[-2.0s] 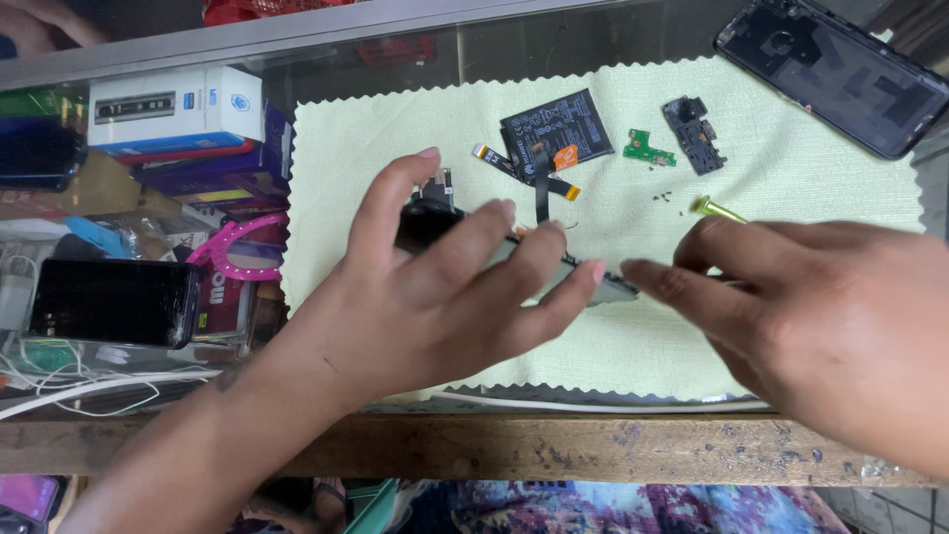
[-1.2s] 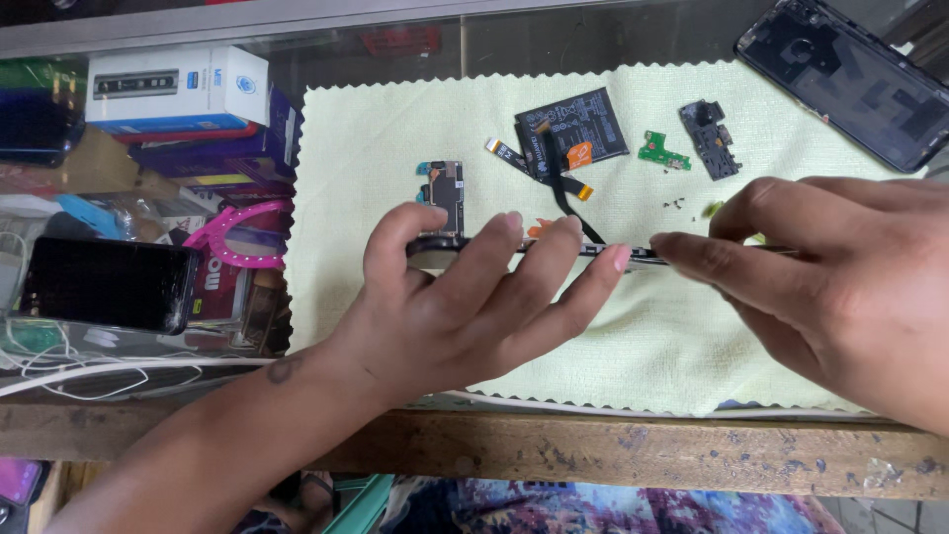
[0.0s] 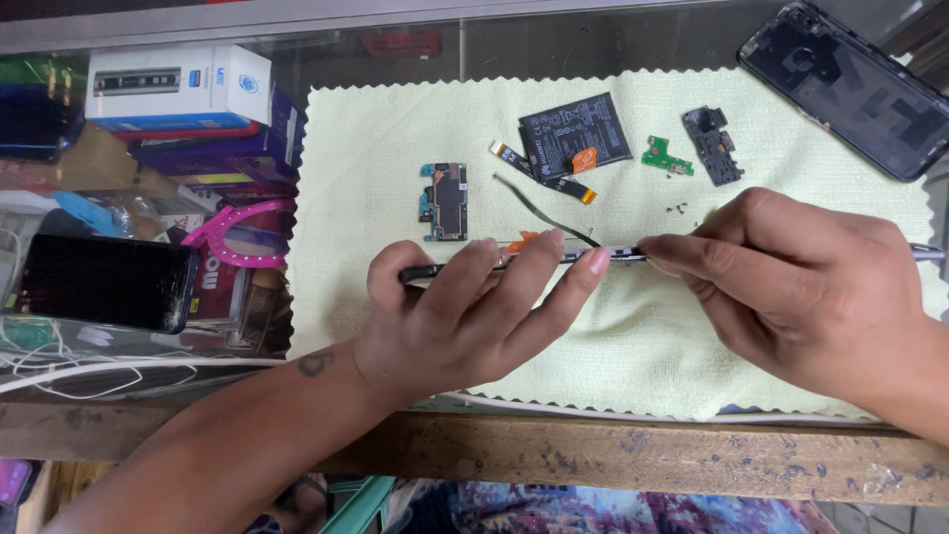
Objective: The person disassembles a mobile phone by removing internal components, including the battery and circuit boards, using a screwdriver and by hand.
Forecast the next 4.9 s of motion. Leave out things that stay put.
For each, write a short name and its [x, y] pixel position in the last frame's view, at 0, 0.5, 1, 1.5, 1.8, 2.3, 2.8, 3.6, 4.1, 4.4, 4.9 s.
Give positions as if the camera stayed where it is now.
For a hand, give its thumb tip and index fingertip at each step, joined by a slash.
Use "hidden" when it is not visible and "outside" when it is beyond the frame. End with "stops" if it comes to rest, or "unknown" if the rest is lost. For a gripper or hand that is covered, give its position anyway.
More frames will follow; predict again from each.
black phone frame and screen assembly with ribbon cable: [522, 263] [521, 259] [520, 257] [523, 262] [524, 264] [524, 261] [530, 272] stops
slim silver metal prying tool: [925, 254] [908, 265] [890, 260] [916, 237] [922, 235] [928, 240] [934, 246] [944, 257] outside outside outside
left hand: [503, 264]/[586, 254] [535, 275]/[578, 243] [517, 267]/[585, 249] [536, 275]/[578, 247] [534, 276]/[580, 254] [539, 280]/[590, 254] [552, 281]/[591, 259] [523, 274]/[586, 270] [487, 271]/[578, 279] [485, 271]/[576, 279] [503, 269]/[586, 272]
right hand: [701, 263]/[650, 246] [663, 255]/[652, 241] [662, 252]/[643, 231] [698, 264]/[652, 246] [660, 247]/[672, 239] [716, 281]/[641, 235] [744, 311]/[656, 245] [682, 285]/[656, 263] [677, 273]/[668, 268] [654, 280]/[649, 262] [654, 292]/[660, 272]

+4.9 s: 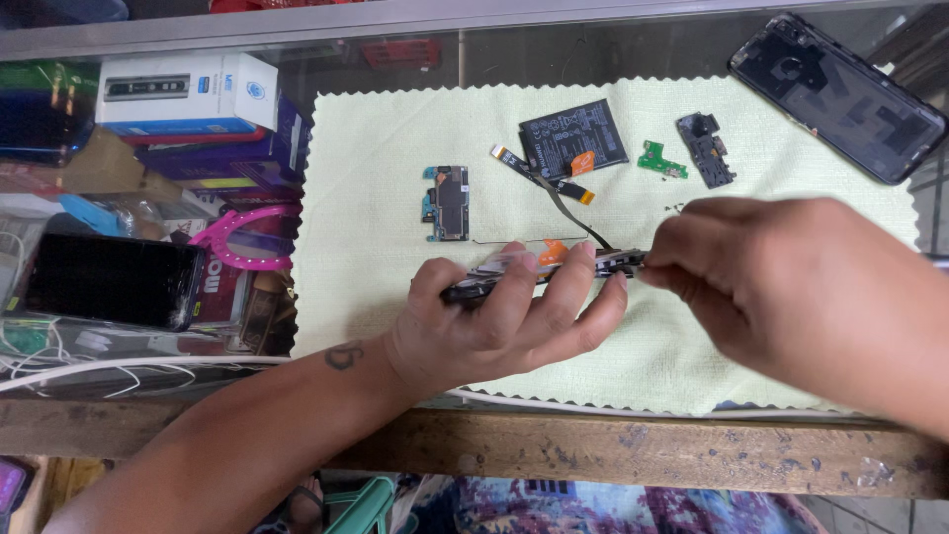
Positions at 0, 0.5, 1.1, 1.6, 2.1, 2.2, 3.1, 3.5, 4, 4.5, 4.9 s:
slim silver metal prying tool: [937, 263] [913, 274] [910, 302] [921, 270] [924, 280] [925, 282] [930, 300] [919, 311] [891, 296] stops
left hand: [513, 267]/[593, 271] [534, 258]/[578, 278] [507, 262]/[558, 296] [529, 265]/[567, 296] [507, 262]/[573, 296] [505, 265]/[577, 293] [488, 256]/[567, 291] [491, 257]/[568, 292] [568, 290]/[564, 295] [529, 259]/[558, 306] [532, 258]/[550, 303]
right hand: [657, 292]/[663, 273] [689, 305]/[666, 273] [684, 290]/[659, 262] [649, 300]/[675, 278] [644, 303]/[655, 286] [650, 304]/[656, 288] [721, 333]/[671, 278] [715, 335]/[646, 269] [705, 323]/[640, 265] [688, 322]/[640, 283] [646, 296]/[648, 276]

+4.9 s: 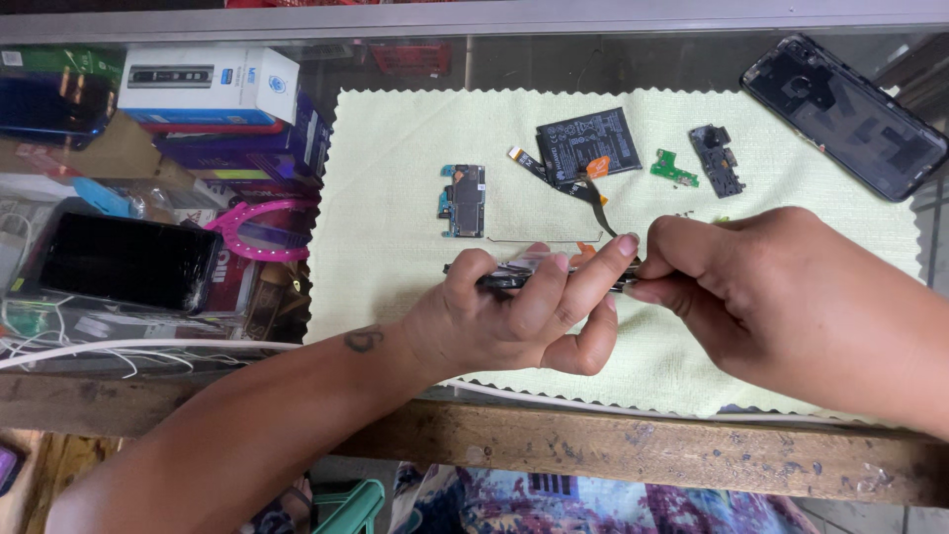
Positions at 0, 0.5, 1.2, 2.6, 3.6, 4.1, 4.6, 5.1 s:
black phone frame and screen assembly with ribbon cable: [555, 274] [570, 268] [581, 296] stops
slim silver metal prying tool: [906, 297] [916, 298] [912, 318] hidden [906, 290] [921, 284] [926, 305] [887, 315]
left hand: [549, 256]/[566, 300] [566, 291]/[525, 160] [579, 321]/[593, 284] [571, 327]/[591, 285] [582, 322]/[591, 283] [585, 332]/[590, 288] [585, 327]/[588, 286] [580, 325]/[594, 280]
right hand: [659, 296]/[662, 278] [682, 309]/[671, 279] [700, 337]/[663, 291] [661, 314]/[649, 295] [714, 349]/[651, 286] [656, 328]/[637, 292] [675, 337]/[631, 291] [669, 317]/[630, 293]

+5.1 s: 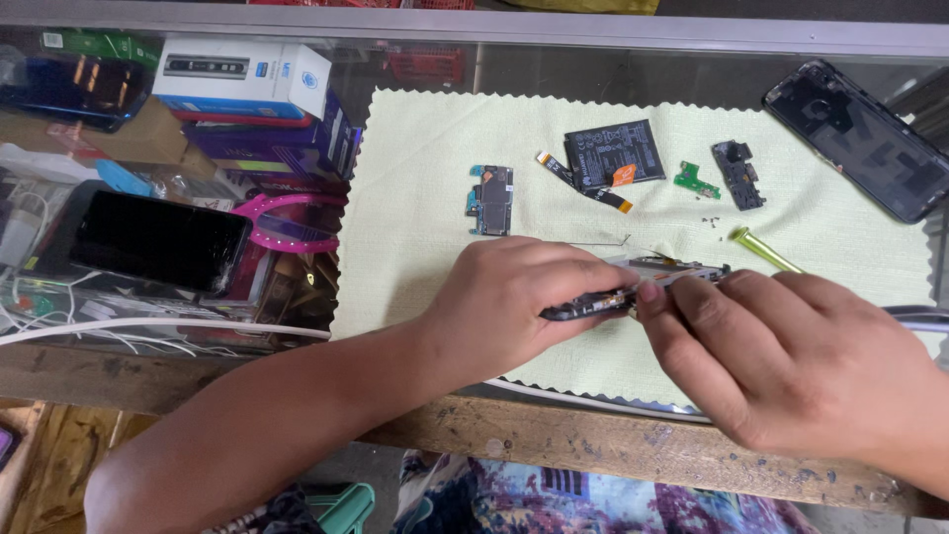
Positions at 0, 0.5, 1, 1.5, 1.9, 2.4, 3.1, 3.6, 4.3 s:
black phone frame and screen assembly with ribbon cable: [611, 295] [600, 294] [596, 295] [598, 293] [597, 284] [555, 174] [568, 275] [583, 253] [649, 284]
slim silver metal prying tool: [916, 317] [933, 291] [935, 294] [936, 297] [938, 299] [928, 280] [914, 254] hidden hidden
left hand: [610, 321]/[627, 277] [614, 321]/[624, 273] [616, 323]/[615, 276] [617, 322]/[611, 274] [608, 311]/[618, 263] [575, 225]/[573, 167] [604, 314]/[604, 276] [615, 284]/[619, 250] [668, 310]/[684, 266]
right hand: [699, 316]/[664, 290] [652, 320]/[677, 289] [633, 310]/[657, 294] [631, 308]/[654, 306] [707, 331]/[661, 274] [647, 209]/[654, 180] [627, 297]/[647, 267] [679, 274]/[697, 256] [710, 300]/[714, 273]

